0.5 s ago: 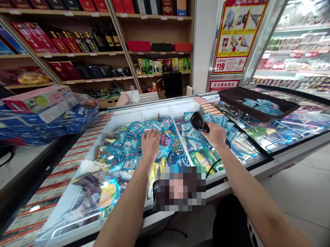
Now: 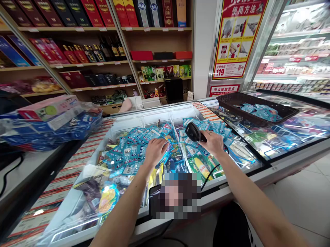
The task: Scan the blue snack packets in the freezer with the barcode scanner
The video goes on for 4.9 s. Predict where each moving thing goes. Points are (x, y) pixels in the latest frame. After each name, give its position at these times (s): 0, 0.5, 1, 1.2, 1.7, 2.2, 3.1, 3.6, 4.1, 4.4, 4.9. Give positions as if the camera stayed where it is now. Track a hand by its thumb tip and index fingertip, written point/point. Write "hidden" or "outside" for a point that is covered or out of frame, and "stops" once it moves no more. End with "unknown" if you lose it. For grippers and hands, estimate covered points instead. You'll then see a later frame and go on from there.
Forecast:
black handheld barcode scanner: (195, 132) (198, 129) (199, 128) (198, 128) (197, 129) (187, 138) (184, 140) (184, 141) (190, 135) (195, 132) (196, 132)
blue snack packet: (168, 145) (180, 133) (182, 132) (182, 132) hidden hidden hidden hidden hidden hidden hidden
blue snack packet: hidden hidden hidden hidden (169, 135) (165, 135) (168, 134) (168, 134) (161, 131) (158, 132) (158, 132)
left hand: (169, 145)/(170, 142) (182, 137)/(179, 130) (174, 141)/(178, 138) (173, 138)/(171, 138) (171, 139)/(164, 130) (166, 139)/(160, 131) (166, 140)/(163, 131) (166, 140)/(163, 131) (162, 138)/(157, 129) (156, 140)/(149, 130) (165, 142)/(164, 140)
right hand: (199, 139)/(200, 133) (202, 135)/(204, 129) (202, 135)/(204, 129) (202, 135)/(204, 130) (201, 136)/(203, 129) (194, 143)/(192, 136) (192, 144)/(190, 138) (191, 145)/(190, 139) (196, 140)/(196, 135) (198, 138)/(200, 132) (200, 139)/(202, 132)

